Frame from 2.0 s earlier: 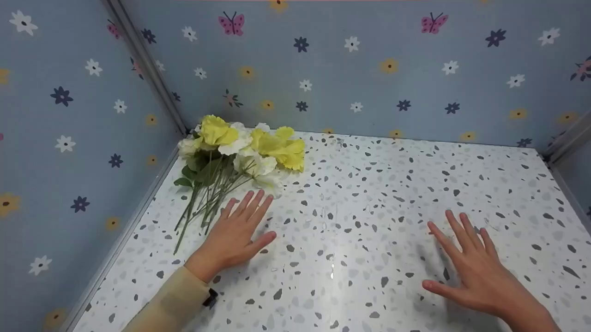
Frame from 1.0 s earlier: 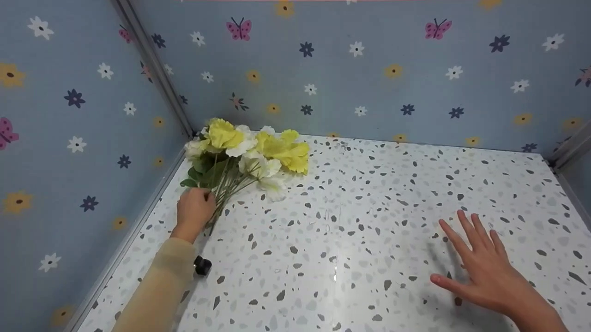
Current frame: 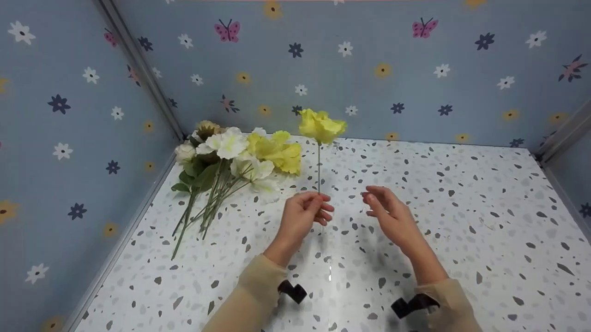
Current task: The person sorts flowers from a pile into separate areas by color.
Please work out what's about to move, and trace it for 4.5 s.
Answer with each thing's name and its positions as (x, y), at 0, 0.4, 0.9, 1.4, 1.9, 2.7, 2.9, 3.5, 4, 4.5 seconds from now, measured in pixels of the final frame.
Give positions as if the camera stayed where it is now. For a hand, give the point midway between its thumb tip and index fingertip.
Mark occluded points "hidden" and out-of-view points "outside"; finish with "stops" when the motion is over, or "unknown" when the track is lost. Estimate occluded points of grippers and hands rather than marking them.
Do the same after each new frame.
yellow flower: (320, 130) (356, 146) (364, 145) (367, 140) (456, 145) (531, 183) (525, 189) stops
left hand: (319, 194) (344, 210) (349, 219) (347, 219) (247, 181) (205, 200) (202, 202) (202, 203) (203, 200) (205, 199)
right hand: (360, 189) (340, 192) (346, 194) (360, 191) (446, 190) (532, 222) (534, 226) (538, 230) stops

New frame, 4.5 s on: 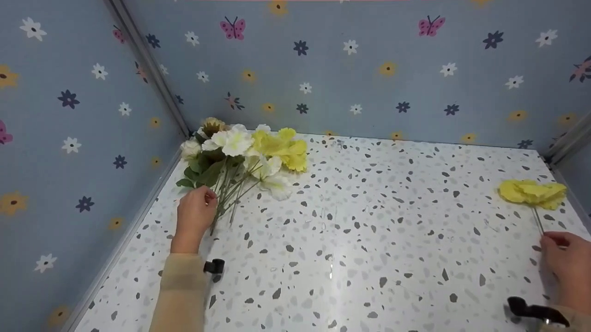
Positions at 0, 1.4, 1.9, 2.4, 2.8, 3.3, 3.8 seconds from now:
white flower: (264, 167) (244, 129) (245, 123) (294, 117) (350, 144) (377, 161) (373, 155)
left hand: (209, 194) (228, 192) (244, 184) (293, 190) (335, 217) (351, 233) (357, 239)
right hand: (544, 234) (542, 233) (547, 231) (447, 190) (368, 210) (355, 210) (359, 209)

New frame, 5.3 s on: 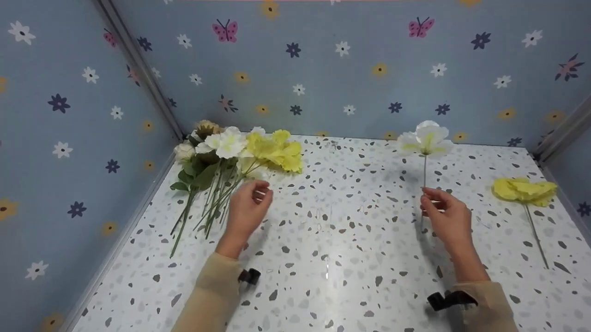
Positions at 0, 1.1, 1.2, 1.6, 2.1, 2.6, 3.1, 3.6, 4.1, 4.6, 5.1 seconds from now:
white flower: (425, 142) (444, 170) (443, 170) (434, 171) stops
yellow flower: (267, 148) (267, 148) (267, 148) (267, 148) (267, 148) (267, 148) (267, 148) (267, 148) (267, 147) (267, 147) (296, 134)
yellow flower: (289, 157) (289, 157) (289, 157) (289, 157) (289, 157) (289, 157) (289, 157) (289, 157) (289, 157) (289, 157) (276, 139)
left hand: (260, 184) (208, 198) (209, 199) (209, 201) (215, 199) (218, 198) (220, 198) (220, 203) (218, 202) (228, 194) (253, 184)
right hand: (411, 190) (437, 203) (435, 203) (429, 203) (425, 204) (425, 203) (426, 204) (426, 204) (426, 204) (426, 203) (415, 195)

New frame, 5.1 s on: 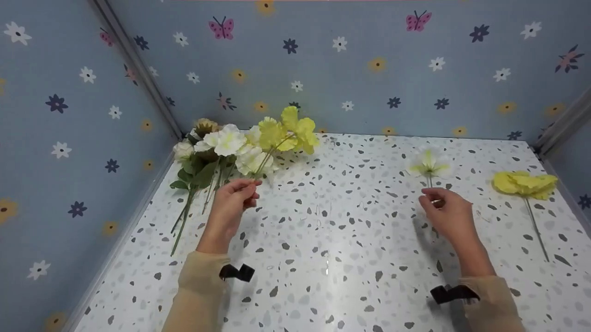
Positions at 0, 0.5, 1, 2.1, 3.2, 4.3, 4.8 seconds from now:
yellow flower: (294, 131) (307, 117) (303, 90) (304, 103) (372, 129) (523, 151) (520, 159)
yellow flower: (273, 136) (286, 124) (300, 108) (298, 154) stops
left hand: (252, 181) (299, 196) (295, 193) (316, 206) (345, 231) (254, 199) (261, 208)
right hand: (415, 190) (391, 195) (376, 199) (362, 198) (346, 199) (520, 203) (519, 213)

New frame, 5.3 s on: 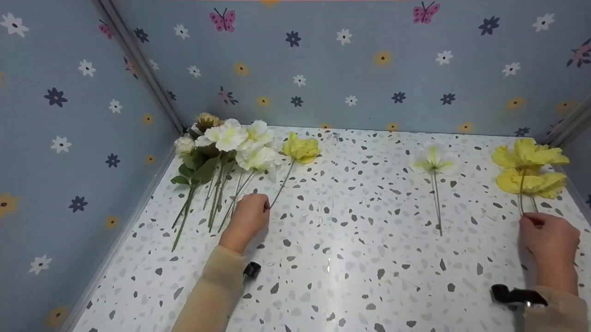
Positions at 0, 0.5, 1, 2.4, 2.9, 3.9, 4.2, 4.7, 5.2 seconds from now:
yellow flower: (299, 149) (291, 150) (284, 119) (348, 121) (369, 113) (416, 81) (495, 89) (523, 142) (513, 148)
left hand: (261, 205) (257, 208) (274, 190) (344, 220) (344, 224) (287, 188) (244, 180) (233, 187) (231, 189)
right hand: (523, 214) (525, 211) (475, 185) (340, 194) (347, 190) (418, 167) (479, 167) (520, 196) (521, 203)

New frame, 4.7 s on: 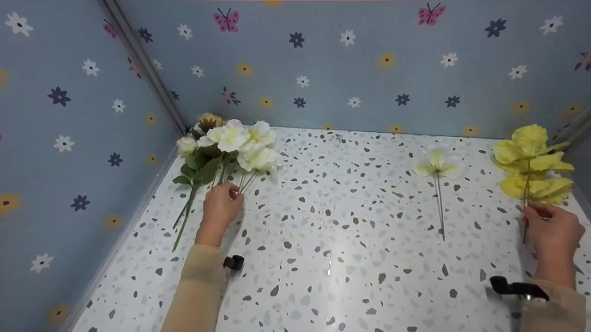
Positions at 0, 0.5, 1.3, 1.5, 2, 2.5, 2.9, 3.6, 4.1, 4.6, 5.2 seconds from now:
yellow flower: (529, 147) (519, 152) stops
white flower: (259, 159) (259, 159) (259, 159) (259, 159) (255, 160) (262, 140) (290, 122) (370, 160) (391, 151) (372, 144) (373, 131)
left hand: (234, 188) (232, 190) (222, 192) (221, 196) (222, 204) (246, 189) (288, 184) (343, 228) (348, 235) (351, 235) (344, 230)
right hand: (525, 201) (526, 208) (527, 211) (527, 211) (526, 212) (533, 200) (449, 176) (346, 211) (356, 204) (350, 210) (363, 198)

